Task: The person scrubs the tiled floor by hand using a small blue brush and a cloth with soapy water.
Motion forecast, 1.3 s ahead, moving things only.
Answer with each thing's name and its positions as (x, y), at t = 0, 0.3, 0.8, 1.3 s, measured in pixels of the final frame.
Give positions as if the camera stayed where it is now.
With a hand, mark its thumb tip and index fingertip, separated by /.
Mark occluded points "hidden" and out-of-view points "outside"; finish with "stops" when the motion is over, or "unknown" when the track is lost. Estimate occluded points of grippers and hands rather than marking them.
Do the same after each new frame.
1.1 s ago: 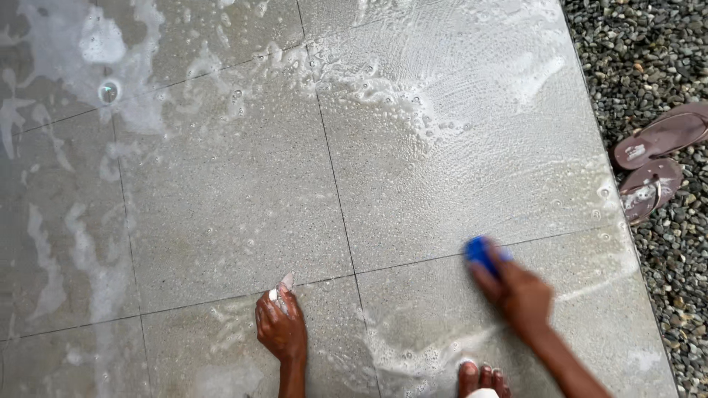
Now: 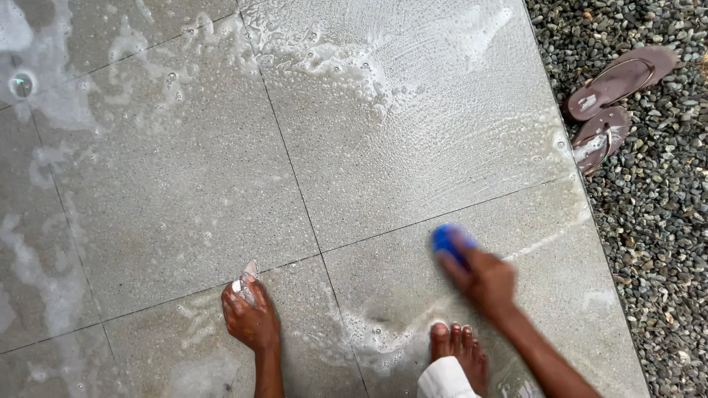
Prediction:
small blue scrub brush: (449, 243) (465, 237) (543, 201) (577, 219)
right hand: (447, 268)/(455, 244) (458, 256)/(475, 232) (521, 217)/(544, 197) (551, 230)/(578, 213)

